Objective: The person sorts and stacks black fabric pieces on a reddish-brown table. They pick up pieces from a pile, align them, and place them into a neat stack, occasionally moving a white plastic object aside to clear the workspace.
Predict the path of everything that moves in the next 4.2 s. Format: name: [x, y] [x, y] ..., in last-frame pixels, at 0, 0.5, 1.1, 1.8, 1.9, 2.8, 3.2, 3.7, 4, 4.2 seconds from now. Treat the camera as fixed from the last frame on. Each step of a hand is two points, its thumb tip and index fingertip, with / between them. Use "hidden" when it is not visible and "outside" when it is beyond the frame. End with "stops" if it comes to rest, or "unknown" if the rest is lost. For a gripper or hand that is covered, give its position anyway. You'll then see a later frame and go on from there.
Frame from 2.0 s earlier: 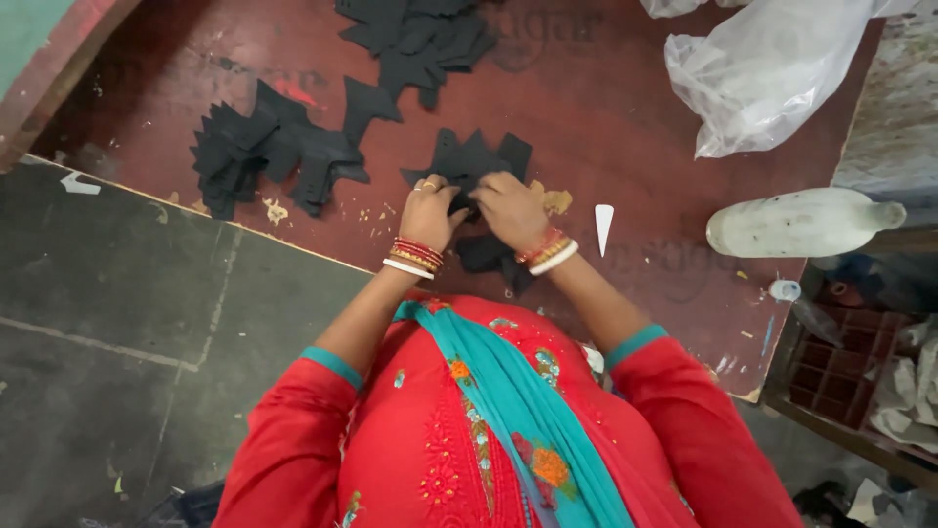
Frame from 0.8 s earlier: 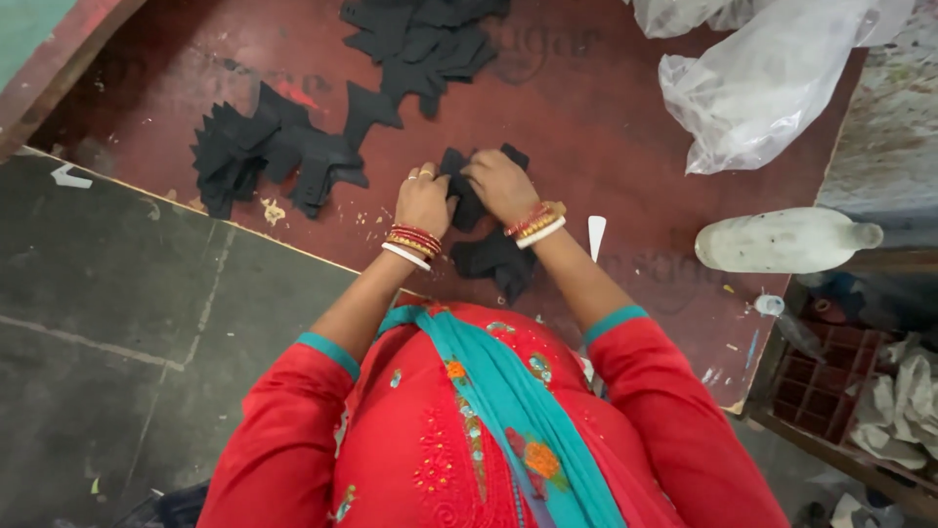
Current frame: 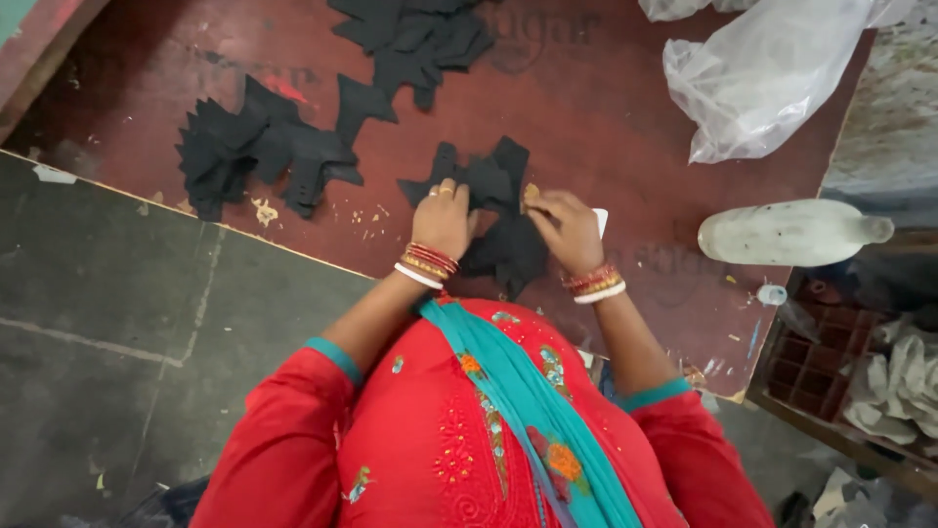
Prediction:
small brown tool: [536, 210] [536, 209] [535, 209] [547, 207] [548, 207] hidden hidden [541, 210] [553, 205] [557, 207]
black fabric piece: [440, 170] [440, 170] [440, 170] [440, 170] [440, 170] [448, 183] [428, 191] hidden hidden hidden
left hand: [483, 215]/[464, 194] [467, 211]/[459, 185] [491, 229]/[474, 196] [473, 214]/[462, 190] [483, 224]/[471, 201] [422, 207]/[418, 182] [422, 204]/[418, 187] [475, 242]/[475, 223] [462, 182]/[489, 171] [425, 191]/[428, 162]
right hand: [534, 213]/[532, 202] [484, 191]/[476, 182] [533, 211]/[530, 200] [532, 212]/[525, 202] [544, 212]/[538, 200] [490, 201]/[485, 191] [441, 186]/[436, 179] [544, 215]/[537, 205] [552, 208]/[548, 199] [511, 202]/[509, 193]

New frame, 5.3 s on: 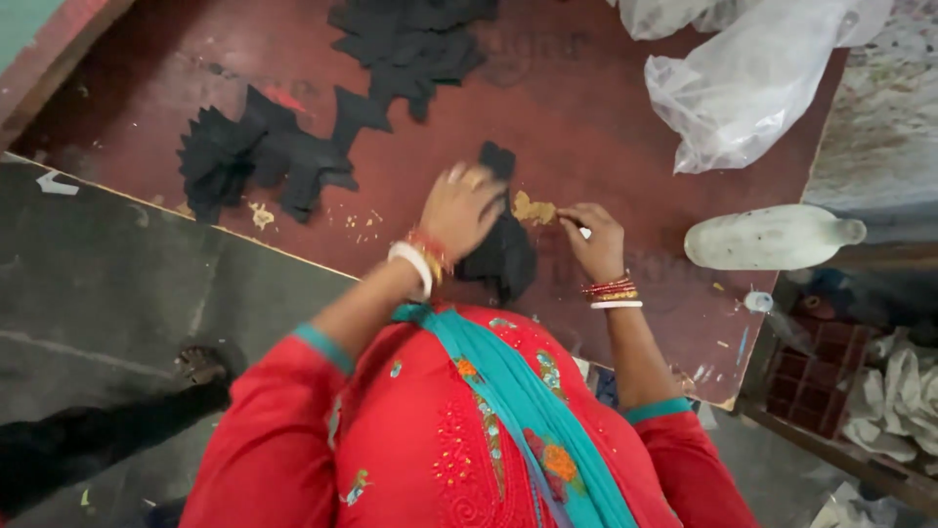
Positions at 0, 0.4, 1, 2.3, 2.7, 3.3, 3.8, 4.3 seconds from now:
small brown tool: [566, 217] [540, 195] hidden hidden hidden hidden hidden hidden
black fabric piece: [358, 113] [358, 113] [358, 113] [358, 113] [358, 113] [448, 188] [431, 186] [431, 168]
black fabric piece: [497, 161] [470, 175] [456, 181] [440, 175] hidden hidden hidden hidden
left hand: [499, 215]/[505, 195] [448, 180]/[451, 160] [444, 191]/[437, 172] [431, 197]/[423, 180] [440, 181]/[419, 163] [424, 199]/[409, 179] [422, 200]/[414, 185] [412, 192]/[402, 181]
right hand: [564, 217]/[562, 208] [536, 194]/[533, 184] [470, 188]/[464, 181] [465, 203]/[457, 196] [576, 218]/[576, 209] [506, 192]/[503, 184] [445, 183]/[442, 177] [551, 168]/[547, 152]

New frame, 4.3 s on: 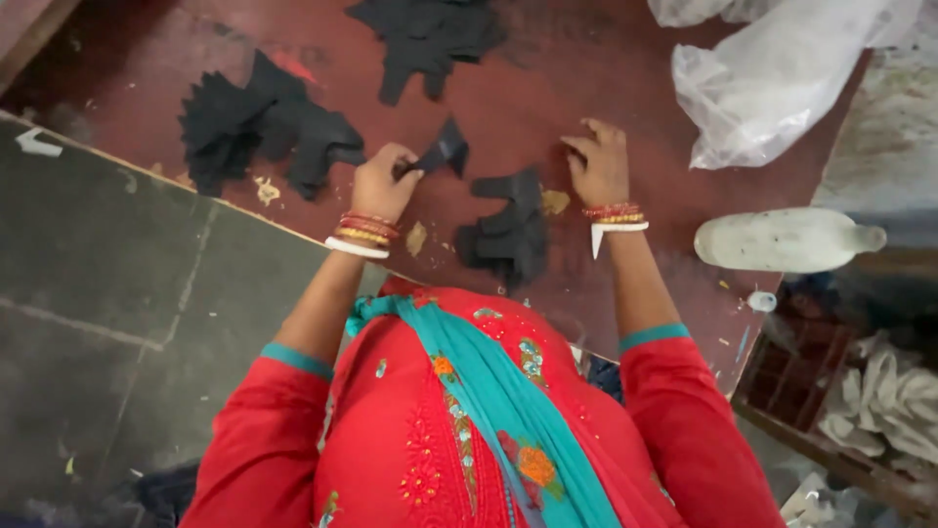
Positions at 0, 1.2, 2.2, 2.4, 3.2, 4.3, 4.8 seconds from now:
stack of black fabric pieces: [506, 235] [486, 255] [494, 252] [508, 252] [527, 248] [515, 235] [492, 248]
left hand: [423, 175]/[413, 163] [490, 270]/[485, 273] [497, 256]/[480, 251] [506, 259]/[489, 245] [516, 265]/[501, 223] [513, 257]/[511, 195] [482, 259]/[467, 239]
right hand: [567, 158]/[564, 141] [499, 255]/[507, 214] [502, 265]/[512, 254] [511, 271]/[505, 256] [539, 262]/[518, 232] [504, 264]/[499, 230] [494, 273]/[486, 212]

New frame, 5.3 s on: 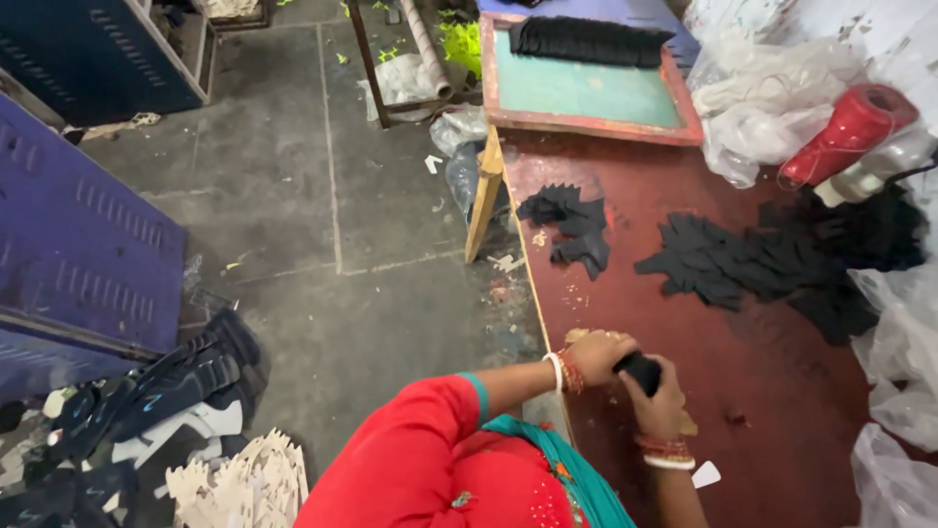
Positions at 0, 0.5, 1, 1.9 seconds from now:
stack of black fabric pieces: [639, 371] [638, 366] [628, 369] [497, 150]
left hand: [623, 377]/[632, 351] [617, 371]/[627, 346] [606, 375]/[619, 348] [481, 190]/[478, 166]
right hand: [622, 371]/[646, 355] [633, 384]/[652, 359] [633, 382]/[648, 358] [487, 154]/[492, 158]

